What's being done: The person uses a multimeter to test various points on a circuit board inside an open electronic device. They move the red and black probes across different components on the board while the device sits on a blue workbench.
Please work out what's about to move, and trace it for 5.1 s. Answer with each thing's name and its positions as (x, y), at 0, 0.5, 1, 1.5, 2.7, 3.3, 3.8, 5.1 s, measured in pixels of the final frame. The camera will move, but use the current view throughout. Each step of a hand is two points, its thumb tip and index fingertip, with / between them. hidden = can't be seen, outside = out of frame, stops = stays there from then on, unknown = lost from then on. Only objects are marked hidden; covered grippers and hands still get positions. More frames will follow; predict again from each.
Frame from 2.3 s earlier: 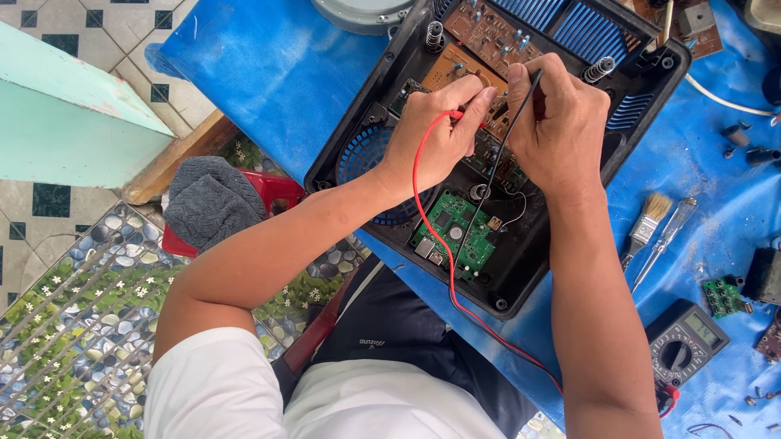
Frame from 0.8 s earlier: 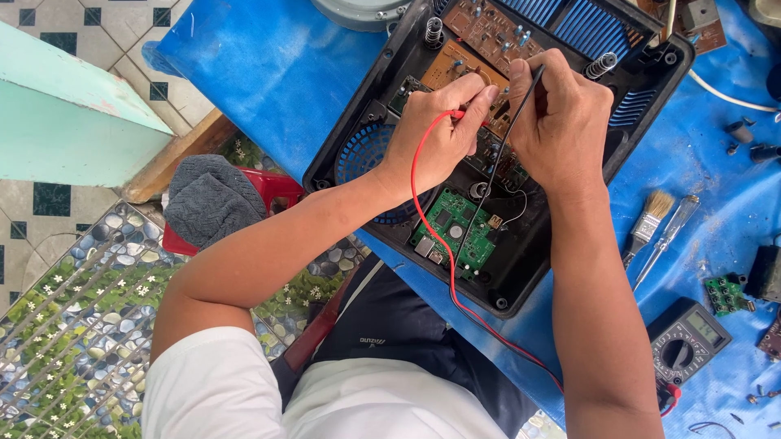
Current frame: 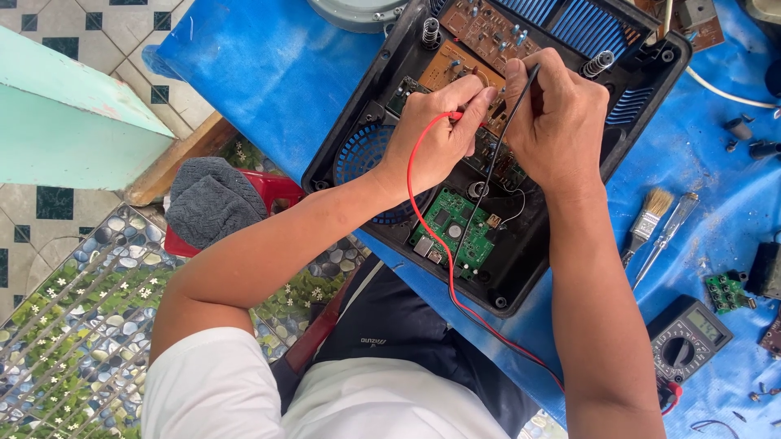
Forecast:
red multimeter probe: (459, 116) (460, 117) (461, 116) (463, 121) (476, 135) (481, 133) (489, 117) (503, 108)
black multimeter probe: (503, 105) (506, 106) (505, 107) (510, 109) (532, 110) (525, 112) (552, 102) (549, 104)
left hand: (491, 95)/(477, 125) (494, 97)/(475, 125) (495, 96)/(478, 125) (498, 100)/(480, 130) (510, 114)/(493, 144) (514, 111)/(498, 142) (529, 93)/(510, 126) (539, 87)/(519, 117)
right hand: (511, 62)/(519, 88) (519, 60)/(523, 88) (519, 59)/(526, 92) (529, 57)/(534, 92) (548, 52)/(562, 94) (534, 62)/(541, 91) (569, 50)/(573, 87) (560, 58)/(566, 84)

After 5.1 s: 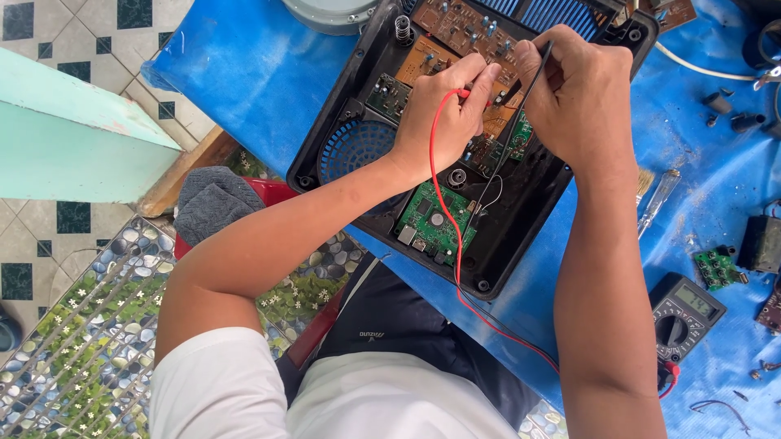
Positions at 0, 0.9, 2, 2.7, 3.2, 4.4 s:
red multimeter probe: (465, 94) (463, 94) (473, 94) (450, 83) (448, 86) (444, 85)
black multimeter probe: (514, 89) (508, 95) (519, 84) (496, 75) (502, 77) (496, 73)
left hand: (496, 71)/(482, 102) (495, 71)/(481, 102) (503, 69)/(493, 100) (480, 58)/(468, 90) stops
right hand: (518, 43)/(529, 68) (508, 55)/(518, 74) (524, 42)/(534, 69) (505, 41)/(508, 61) stops

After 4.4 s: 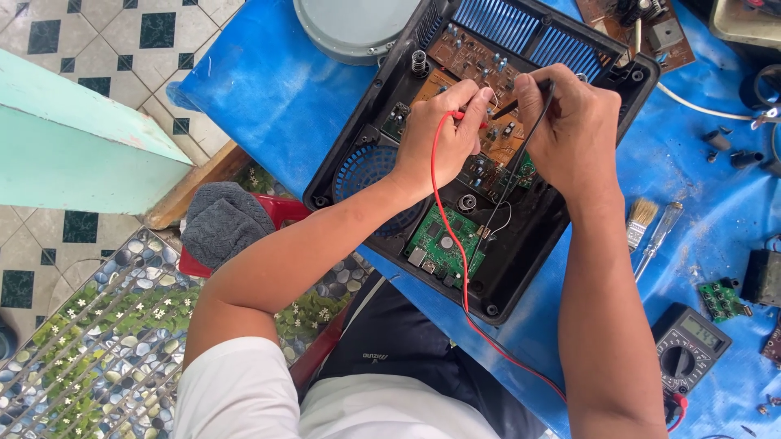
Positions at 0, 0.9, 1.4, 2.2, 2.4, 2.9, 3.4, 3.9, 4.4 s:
red multimeter probe: (460, 116) (460, 116) (457, 114) (458, 114) (458, 115) (454, 109) (453, 111) (453, 110) (437, 92)
left hand: (489, 93)/(481, 125) (487, 93)/(478, 123) (487, 92)/(477, 122) (487, 91)/(476, 121) (487, 92)/(478, 120) (482, 86)/(472, 115) (481, 90)/(471, 118) (481, 88)/(471, 117) (465, 65)/(457, 96)
right hand: (520, 78)/(521, 94) (518, 79)/(519, 94) (515, 80)/(518, 96) (512, 82)/(514, 94) (511, 85)/(514, 94) (507, 86)/(508, 96) (503, 89)/(503, 99) (499, 91)/(501, 99) (503, 86)/(506, 95)

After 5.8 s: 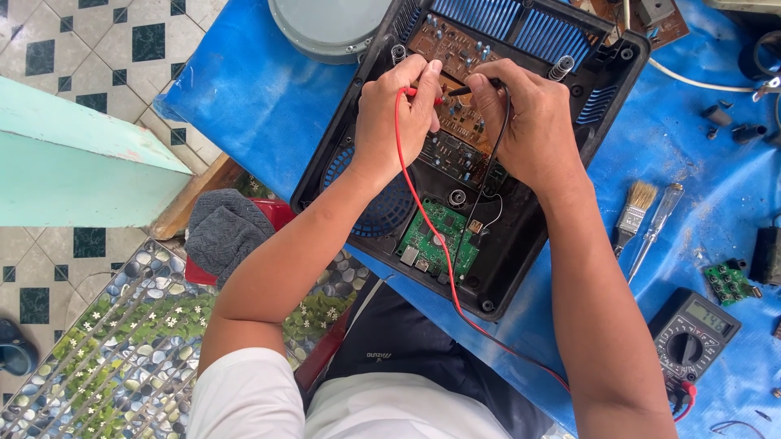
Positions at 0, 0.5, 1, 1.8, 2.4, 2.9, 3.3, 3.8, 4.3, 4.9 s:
red multimeter probe: (414, 93) (414, 94) (393, 75) (364, 21) (393, 13) (390, 13) (393, 14) (396, 15) stops
black multimeter probe: (464, 90) (462, 91) (492, 64) outside outside (413, 3) (413, 7) (415, 10) (421, 16) (424, 16)
left hand: (438, 66)/(435, 100) (440, 66)/(433, 102) (416, 40)/(419, 79) outside/(397, 21) outside outside outside outside outside outside
right hand: (474, 81)/(473, 80) (471, 82)/(472, 82) (508, 54)/(498, 59) outside outside outside outside outside outside/(430, 0) outside/(434, 1)

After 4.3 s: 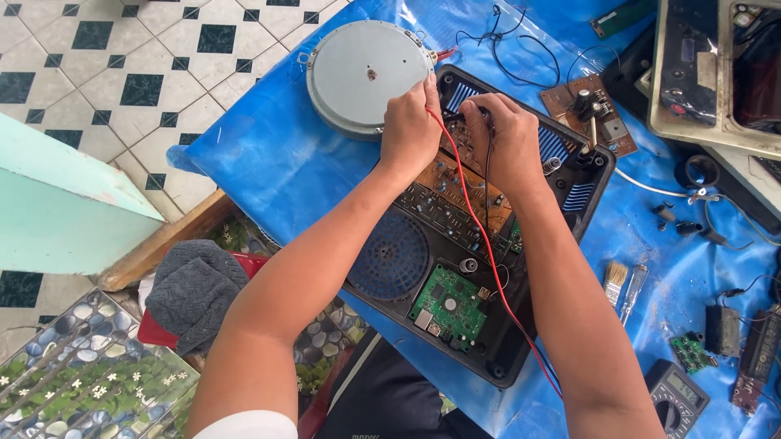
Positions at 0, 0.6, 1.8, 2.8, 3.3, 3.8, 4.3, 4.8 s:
red multimeter probe: (430, 111) (429, 112) (429, 112) (434, 118) (437, 119) (441, 120) (443, 120) (451, 128)
black multimeter probe: (458, 116) (460, 116) (461, 118) (468, 118) (474, 114) (474, 114) (478, 112) (485, 114)
left hand: (431, 77)/(439, 94) (431, 78)/(439, 99) (434, 80)/(439, 100) (440, 80)/(445, 115) (446, 75)/(453, 109) (447, 80)/(450, 116) (451, 84)/(460, 104) (459, 95)/(463, 118)
right hand: (464, 104)/(464, 105) (468, 104)/(468, 107) (471, 105)/(469, 109) (481, 98)/(473, 113) (486, 95)/(480, 109) (486, 96)/(480, 107) (490, 95)/(489, 102) (495, 93)/(494, 102)

